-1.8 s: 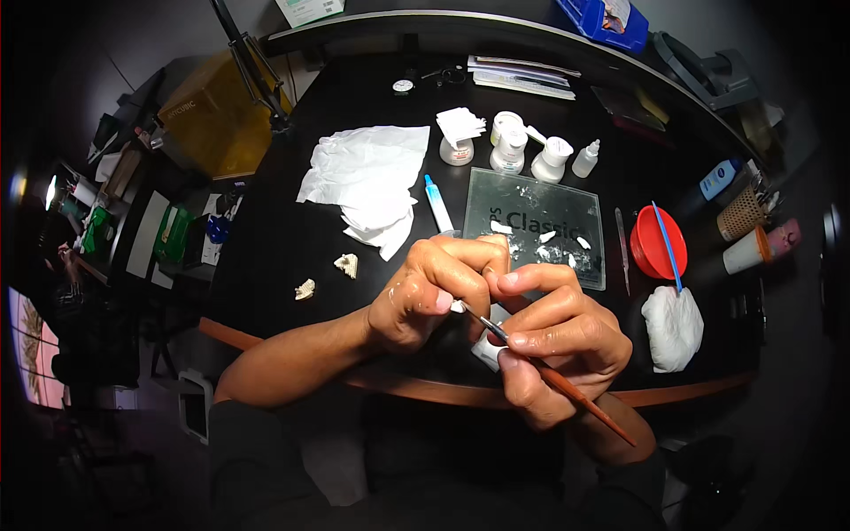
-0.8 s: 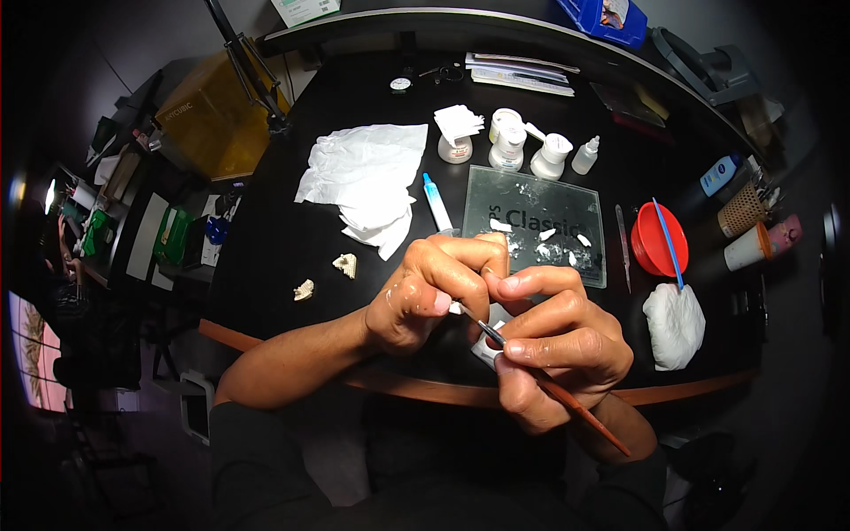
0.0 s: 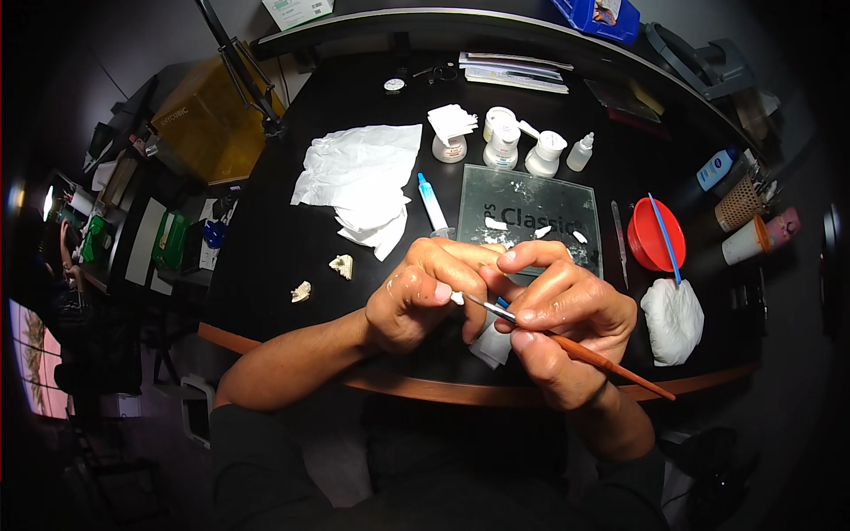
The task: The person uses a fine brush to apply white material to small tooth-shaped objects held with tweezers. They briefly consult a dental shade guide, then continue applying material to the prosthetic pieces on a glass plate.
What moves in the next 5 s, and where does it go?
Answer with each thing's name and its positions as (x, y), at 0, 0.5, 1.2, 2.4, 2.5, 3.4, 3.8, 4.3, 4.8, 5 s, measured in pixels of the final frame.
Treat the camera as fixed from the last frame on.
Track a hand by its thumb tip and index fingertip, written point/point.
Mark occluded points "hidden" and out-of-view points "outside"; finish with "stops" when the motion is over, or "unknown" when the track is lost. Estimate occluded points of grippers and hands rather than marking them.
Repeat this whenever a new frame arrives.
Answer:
fine brush with orange-brown handle: (571, 348) (571, 348) (568, 355) (542, 386) (542, 386) (554, 373) stops
right hand: (515, 329)/(527, 321) (515, 330)/(526, 327) (512, 335)/(526, 335) (490, 354)/(502, 350) (491, 355)/(503, 351) (502, 346)/(510, 343) stops

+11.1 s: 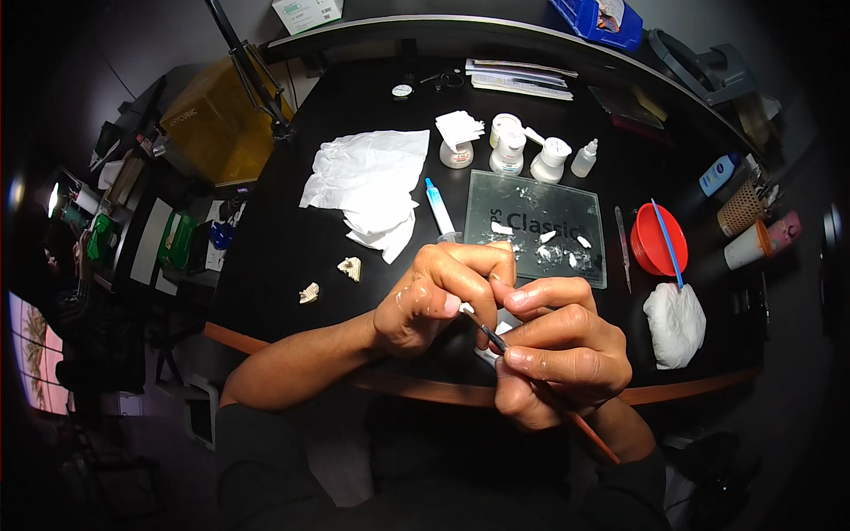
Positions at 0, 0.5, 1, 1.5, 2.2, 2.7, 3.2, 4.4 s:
fine brush with orange-brown handle: (545, 390) (548, 390) (546, 391) (544, 390) (548, 390) (560, 375) (651, 318) (640, 307)
small white tooth crown: (466, 308) (471, 307) (468, 308) (467, 308) (468, 310) (462, 313) (459, 304) (447, 306)
right hand: (488, 367)/(504, 357) (491, 366)/(505, 358) (489, 366)/(505, 357) (488, 367)/(503, 358) (498, 358)/(510, 354) (519, 349)/(527, 344) (617, 290)/(627, 276) (601, 276)/(603, 284)

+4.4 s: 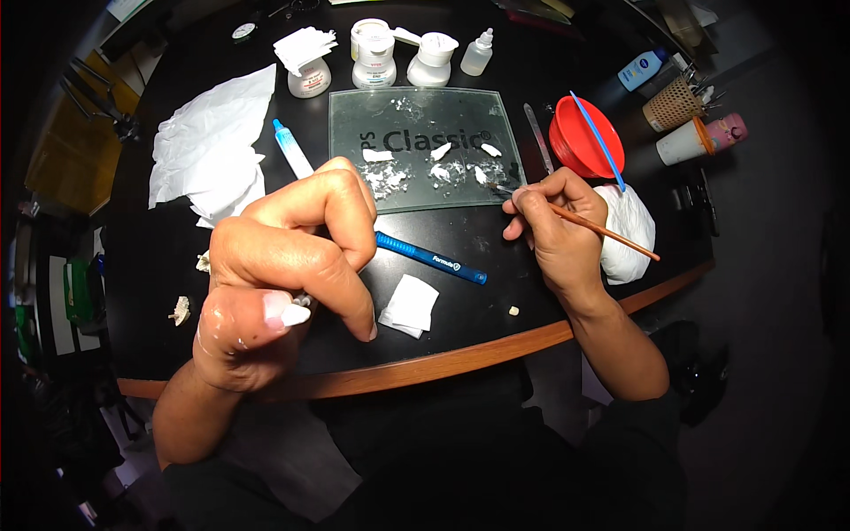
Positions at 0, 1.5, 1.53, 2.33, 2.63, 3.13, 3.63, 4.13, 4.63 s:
fine brush with orange-brown handle: (578, 220) (494, 322) (496, 318) (500, 326) (502, 327) (504, 331) (499, 332) stops
small white tooth crown: (296, 315) (299, 291) (301, 287) (307, 291) (308, 293) stops
left hand: (269, 356)/(362, 326) (270, 319)/(365, 310) (268, 319)/(365, 309) (267, 317)/(365, 309) (274, 322)/(365, 312) (272, 327)/(366, 313) (270, 328)/(366, 313) (270, 331)/(360, 315) (270, 331)/(368, 314)
right hand: (520, 189)/(525, 198) (410, 312)/(418, 299) (406, 311)/(413, 299) (409, 316)/(415, 309) (423, 318)/(419, 314) (427, 322)/(423, 319) (411, 322)/(417, 316) (429, 329)/(428, 329) (425, 327)/(422, 326)

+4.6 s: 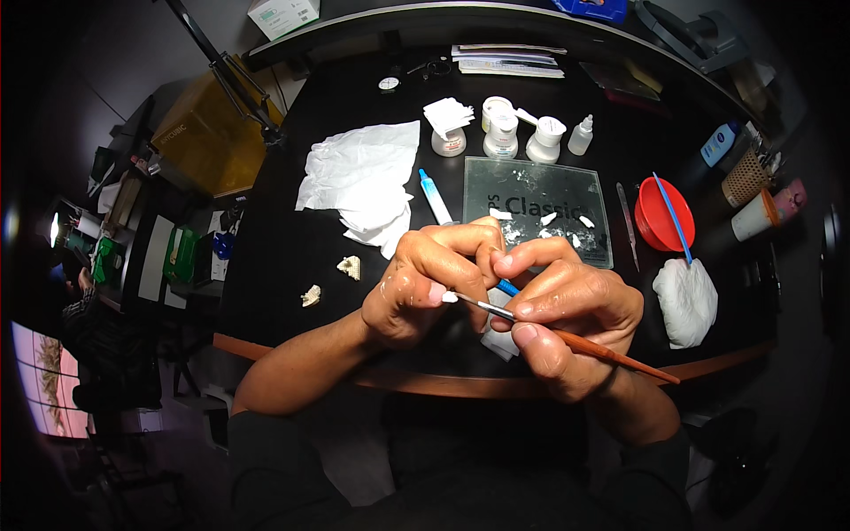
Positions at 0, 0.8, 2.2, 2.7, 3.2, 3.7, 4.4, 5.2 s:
fine brush with orange-brown handle: (567, 339) (566, 339) (567, 345) (568, 348) (571, 346) (578, 350) (572, 354) (608, 301)
small white tooth crown: (449, 297) (450, 296) (451, 298) (451, 300) (458, 294) (474, 262) (472, 263) (503, 268)
left hand: (423, 307)/(481, 322) (425, 306)/(483, 321) (426, 306)/(479, 324) (424, 309)/(480, 325) (434, 307)/(484, 328) (448, 271)/(499, 315) (449, 269)/(465, 324) (474, 262)/(485, 312)
right hand: (521, 329)/(523, 318) (517, 327)/(524, 321) (519, 333)/(528, 327) (518, 333)/(529, 330) (526, 327)/(535, 322) (532, 318)/(543, 305) (527, 320)/(537, 309) (566, 286)/(578, 279)

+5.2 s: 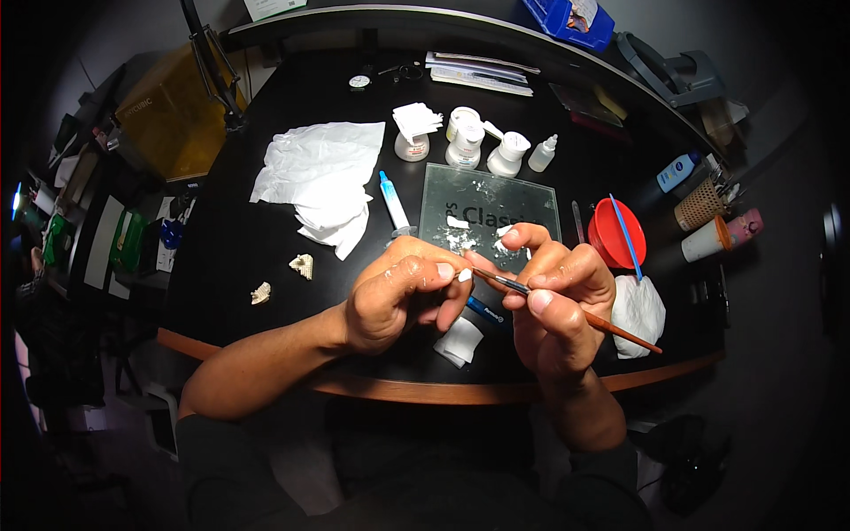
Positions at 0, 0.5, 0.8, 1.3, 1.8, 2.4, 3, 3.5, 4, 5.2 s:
fine brush with orange-brown handle: (568, 311) (568, 312) (568, 313) (569, 312) (569, 311) (568, 312) (577, 296) (523, 322) (515, 311) (601, 377)
small white tooth crown: (465, 275) (463, 275) (461, 276) (461, 278) (461, 280) (461, 281) (454, 256) (433, 227) (427, 235) (542, 318)
metal locking tweezers: hidden hidden hidden hidden hidden hidden hidden (434, 244) (429, 253) (570, 342)
left hand: (439, 267)/(444, 317) (445, 268)/(436, 330) (433, 266)/(439, 322) (441, 270)/(430, 329) (436, 270)/(433, 323) (438, 270)/(432, 325) (431, 265)/(441, 317) (410, 247)/(421, 293) (402, 260)/(419, 306) (411, 84)/(426, 75)
right hand: (528, 295)/(541, 288) (529, 298)/(538, 290) (532, 295)/(534, 290) (528, 295)/(538, 290) (527, 295)/(538, 290) (529, 298)/(537, 294) (572, 258)/(550, 229) (451, 300)/(494, 287) (443, 289)/(485, 272) (572, 351)/(590, 351)

